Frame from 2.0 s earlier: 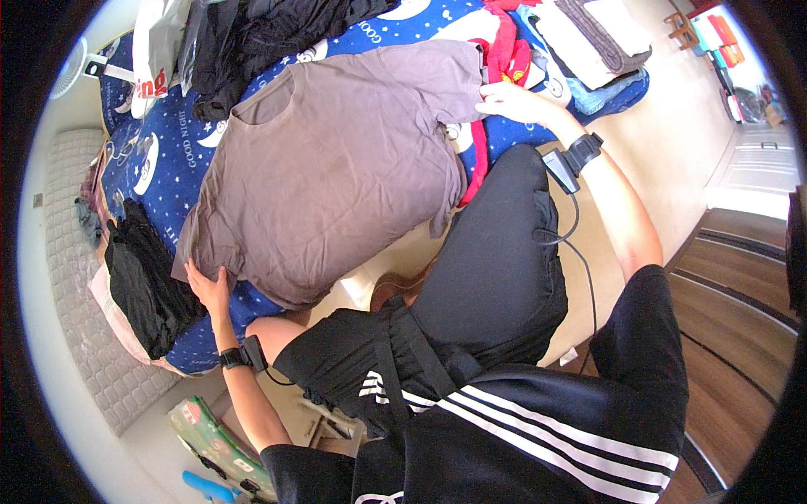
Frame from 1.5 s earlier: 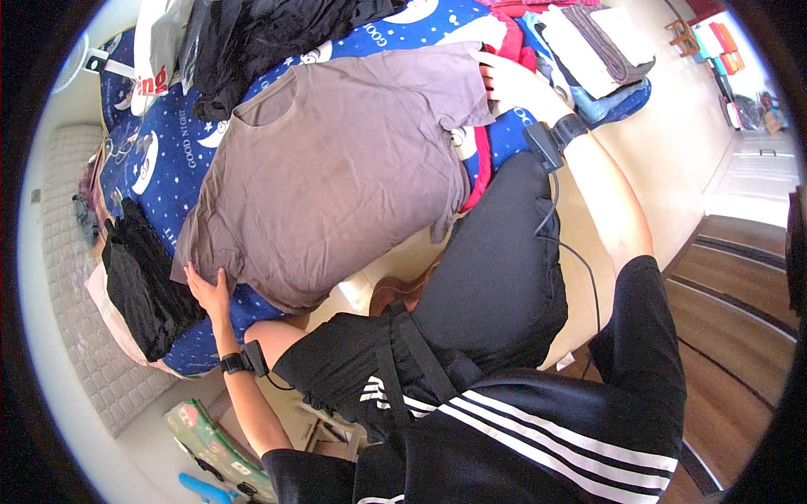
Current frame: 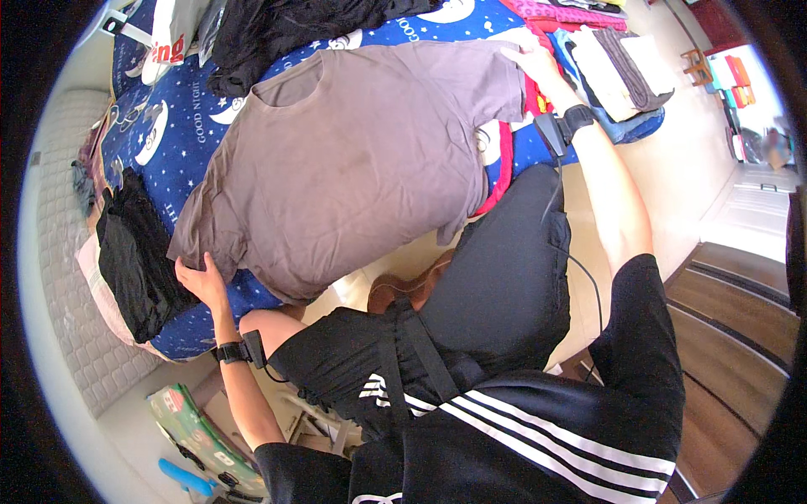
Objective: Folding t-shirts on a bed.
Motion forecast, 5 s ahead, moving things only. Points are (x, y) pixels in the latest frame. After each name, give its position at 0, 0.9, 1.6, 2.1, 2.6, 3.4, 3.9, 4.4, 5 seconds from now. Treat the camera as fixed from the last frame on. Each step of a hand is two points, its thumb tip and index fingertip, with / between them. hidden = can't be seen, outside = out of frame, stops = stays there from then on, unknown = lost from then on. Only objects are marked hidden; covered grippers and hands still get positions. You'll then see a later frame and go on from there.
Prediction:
gray-brown t-shirt: (347, 166) (328, 172) (329, 173) (330, 171) (332, 168) (343, 166) (350, 164) (346, 165) (336, 167)
left hand: (204, 253)/(178, 256) (217, 256)/(191, 252) (218, 251)/(192, 249) (219, 252)/(193, 248) (217, 252)/(190, 247) (393, 75)/(383, 68) (397, 60)/(394, 67) (385, 72)/(375, 80) (362, 91)/(368, 76)
right hand: (504, 51)/(505, 40) (399, 50)/(402, 45) (450, 154)/(450, 140) (425, 176)/(434, 131) (470, 132)/(468, 131) (447, 133)/(435, 141) (459, 131)/(436, 143) (439, 125)/(424, 144) (432, 143)/(429, 144)

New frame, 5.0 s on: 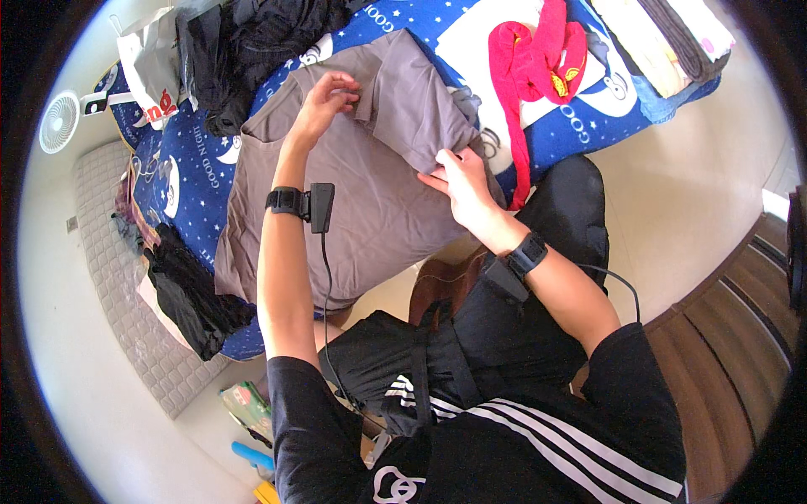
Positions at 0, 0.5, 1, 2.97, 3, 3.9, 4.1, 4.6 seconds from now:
left hand: (352, 100)/(356, 80) (335, 92)/(344, 76) (319, 50)/(332, 39) (353, 96)/(370, 88) (353, 99)/(368, 92) (344, 113)/(345, 116) (343, 115)/(346, 118) (378, 63)/(367, 66)
right hand: (437, 150)/(437, 147) (433, 151)/(432, 151) (430, 134)/(431, 138) (447, 130)/(421, 131) (448, 129)/(422, 130) (425, 155)/(433, 141) (423, 156)/(434, 134) (430, 168)/(436, 143)

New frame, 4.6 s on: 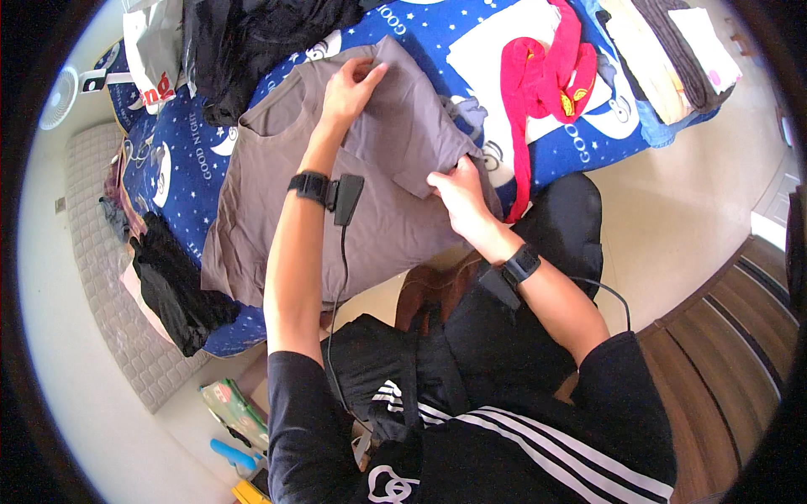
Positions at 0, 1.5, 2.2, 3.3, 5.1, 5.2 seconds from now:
gray-brown t-shirt: (353, 179) (364, 181) (362, 185) (321, 211) (327, 211) (333, 193)
left hand: (382, 66)/(370, 69) (412, 55)/(411, 35) (386, 36)/(380, 31) (256, 219)/(223, 205) (257, 208)/(255, 180) (259, 185)/(264, 161)
right hand: (426, 177)/(434, 152) (477, 130)/(450, 137) (477, 155)/(458, 154) (416, 215)/(422, 184) (305, 240)/(310, 242) (304, 228)/(307, 229)

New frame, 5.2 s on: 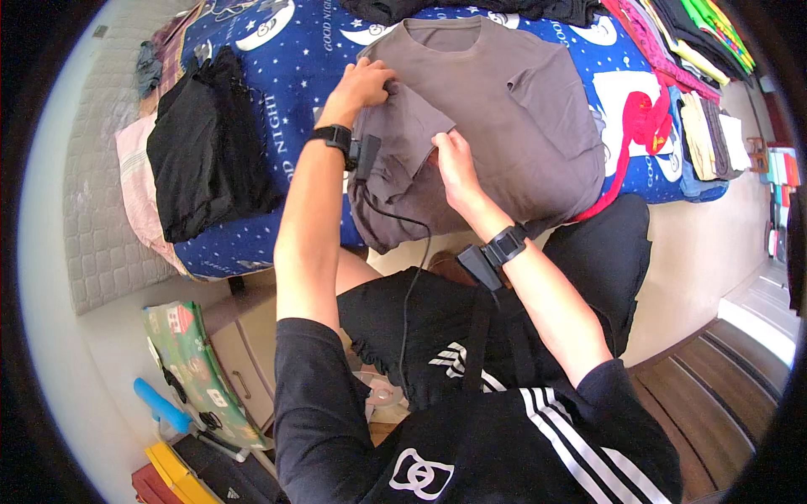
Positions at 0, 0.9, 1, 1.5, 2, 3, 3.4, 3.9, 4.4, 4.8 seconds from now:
gray-brown t-shirt: (467, 126) (461, 131) (464, 134) (465, 136) (465, 136) (470, 135) (484, 161) (489, 178) (498, 187) (487, 178)
left hand: (379, 86)/(395, 70) (361, 133)/(361, 106) (374, 164)/(369, 134) (370, 193)/(359, 165) (380, 197)/(358, 169) (397, 255)/(386, 242) (376, 247)/(379, 237) (348, 267)/(355, 253) (344, 282)/(348, 270) (405, 306)/(400, 282)
right hand: (435, 137)/(430, 142) (404, 150)/(410, 152) (407, 146)/(411, 146) (505, 147)/(518, 135) (559, 169)/(569, 135) (556, 209)/(562, 210) (592, 204)/(577, 200) (604, 228)/(607, 215) (625, 242)/(611, 236) (611, 270)/(612, 244)

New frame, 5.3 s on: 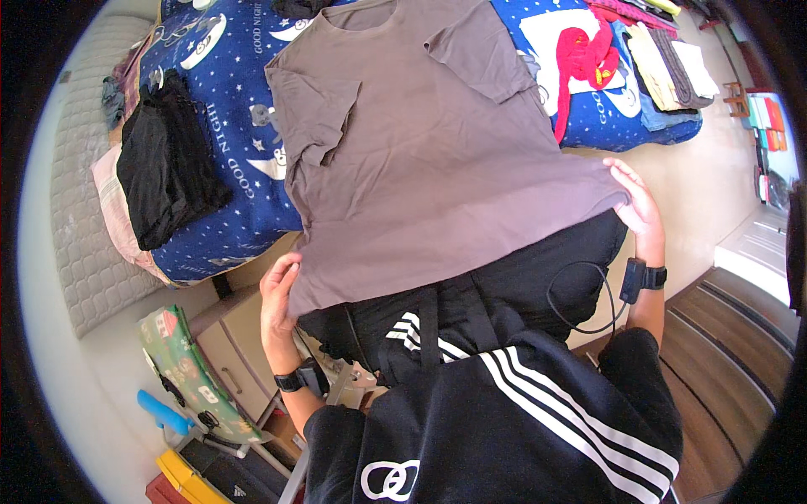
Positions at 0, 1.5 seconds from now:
gray-brown t-shirt: (416, 145) (396, 91)
left hand: (294, 265)/(296, 250) (232, 102)/(239, 114)
right hand: (615, 171)/(604, 159) (571, 17)/(569, 7)

